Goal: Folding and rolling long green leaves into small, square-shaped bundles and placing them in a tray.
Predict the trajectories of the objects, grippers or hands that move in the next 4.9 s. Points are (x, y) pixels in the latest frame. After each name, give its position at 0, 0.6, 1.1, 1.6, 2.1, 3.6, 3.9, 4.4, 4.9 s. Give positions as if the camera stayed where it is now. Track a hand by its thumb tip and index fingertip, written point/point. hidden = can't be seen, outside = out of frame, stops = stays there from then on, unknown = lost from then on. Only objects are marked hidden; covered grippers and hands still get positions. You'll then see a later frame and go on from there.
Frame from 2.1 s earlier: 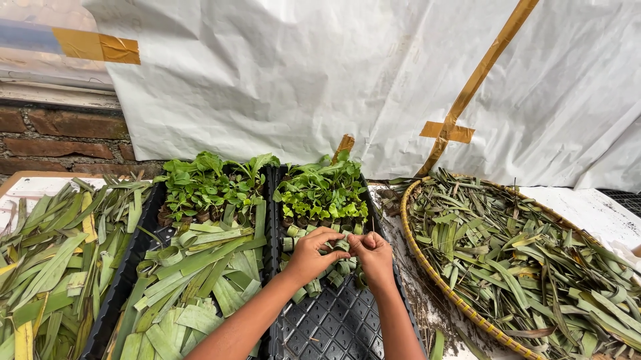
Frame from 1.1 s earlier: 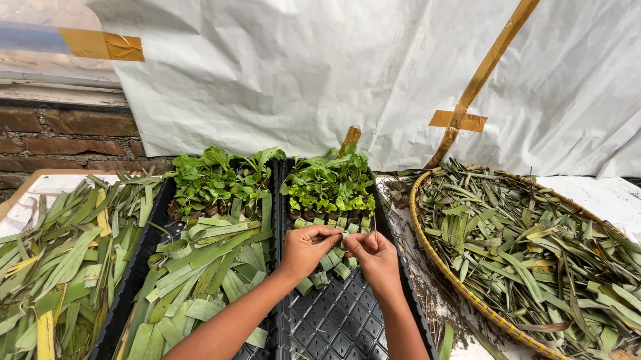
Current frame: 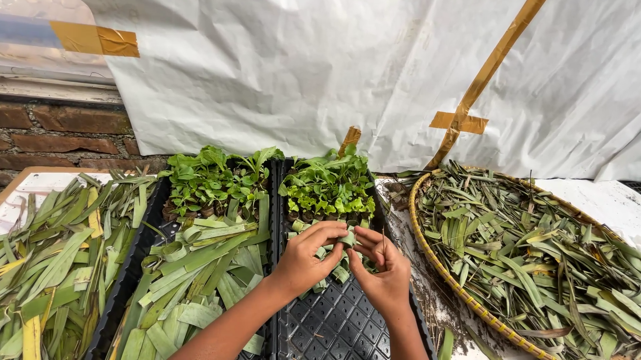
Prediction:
small rolled green leaf bundle: (347, 239) (347, 242) (350, 250) (352, 254) (353, 255) outside outside (392, 336) (329, 289)
wide green leaf strip: hidden hidden hidden hidden hidden hidden (225, 332) (235, 315) (269, 287)
thin wooden pin stick: (384, 243) (381, 255) (383, 259) (387, 260) (392, 254) (417, 248) (410, 250) hidden hidden
left hand: (341, 244)/(348, 234) (340, 251)/(344, 239) (344, 254)/(346, 242) (346, 258)/(349, 245) (346, 258)/(350, 248) (238, 332)/(253, 295) (244, 328)/(248, 302) (246, 309)/(246, 304) (271, 270)/(272, 262)
right hand: (351, 257)/(372, 268) (356, 265)/(380, 275) (344, 267)/(381, 276) (343, 270)/(383, 278) (357, 268)/(387, 277) (424, 242)/(400, 222) (410, 268)/(392, 283) (413, 352)/(403, 345) (322, 281)/(344, 286)

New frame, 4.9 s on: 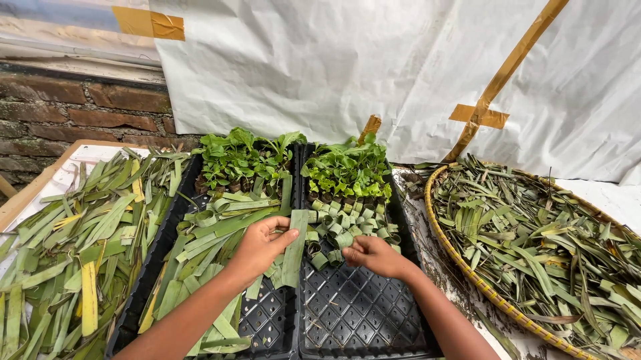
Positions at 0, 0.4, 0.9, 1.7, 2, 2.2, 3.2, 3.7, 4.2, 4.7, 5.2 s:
wide green leaf strip: (294, 248) (334, 238) (346, 227) (353, 231) (346, 214) (342, 222) (337, 225) (347, 220) (348, 225) (349, 216) (349, 219)
thin wooden pin stick: hidden hidden (403, 226) (389, 223) (381, 224) (377, 224) (357, 225) (362, 222) hidden hidden hidden
left hand: (297, 234)/(297, 228) (336, 235)/(340, 223) (341, 237)/(341, 211) (350, 247)/(352, 213) (341, 227)/(339, 212) (339, 232)/(340, 218) (345, 221)/(345, 217) (346, 227)/(343, 228) (349, 228)/(346, 231) (348, 226)/(351, 228) (345, 222)/(353, 225)
right hand: (340, 252)/(361, 258) (353, 217)/(347, 235) (378, 227)/(400, 246) (359, 234)/(386, 245) (350, 225)/(375, 228) (344, 232)/(351, 230) (347, 220)/(364, 233) (353, 223)/(374, 228) (352, 217)/(375, 226) (352, 226)/(375, 229) (351, 230)/(374, 229)

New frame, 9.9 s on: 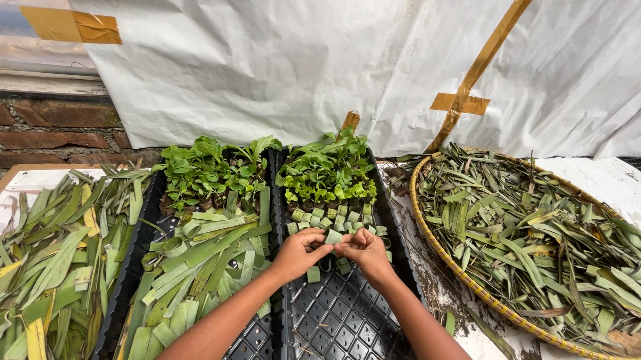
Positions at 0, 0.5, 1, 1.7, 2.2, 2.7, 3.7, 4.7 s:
right hand: (334, 245)/(362, 243) (331, 249)/(359, 244) (332, 252)/(361, 244) (327, 258)/(352, 253) (333, 256)/(362, 249) (335, 259)/(362, 250) (336, 258)/(360, 248) (339, 242)/(356, 251)

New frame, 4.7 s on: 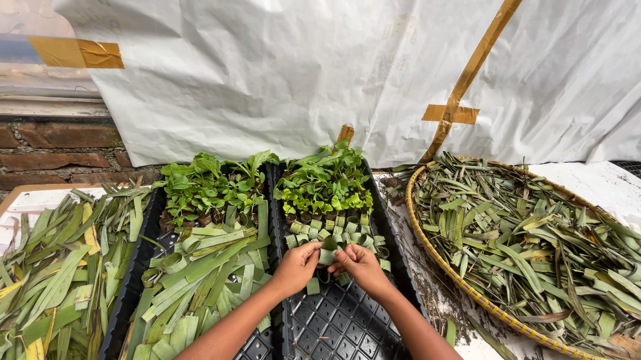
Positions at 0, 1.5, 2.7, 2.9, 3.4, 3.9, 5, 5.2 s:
left hand: (318, 253)/(327, 245) (335, 262)/(333, 249) (329, 249)/(335, 249) (329, 249)/(335, 249) (329, 250)/(336, 247) (331, 252)/(337, 254) (330, 249)/(335, 249) (328, 249)/(331, 248)
right hand: (336, 252)/(353, 261) (340, 257)/(366, 252) (339, 251)/(340, 243) (339, 251)/(340, 245) (336, 255)/(337, 251) stops

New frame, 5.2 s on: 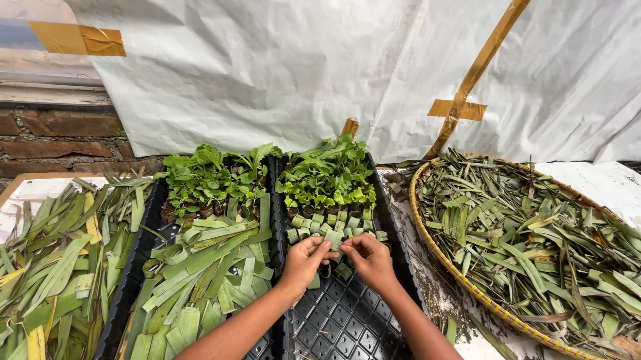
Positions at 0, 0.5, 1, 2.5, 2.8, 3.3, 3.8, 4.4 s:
left hand: (330, 244)/(333, 243) (334, 249)/(338, 250) (334, 252)/(340, 250) (333, 250)/(339, 250) (337, 252)/(340, 260) (334, 254)/(340, 249) (333, 251)/(336, 242) (338, 255)/(342, 257)
right hand: (342, 249)/(342, 249) (346, 249)/(345, 252) (346, 251)/(346, 255) (343, 251)/(339, 244) (345, 251)/(358, 243) (347, 250)/(365, 243) (345, 252)/(364, 245) (342, 256)/(359, 247)

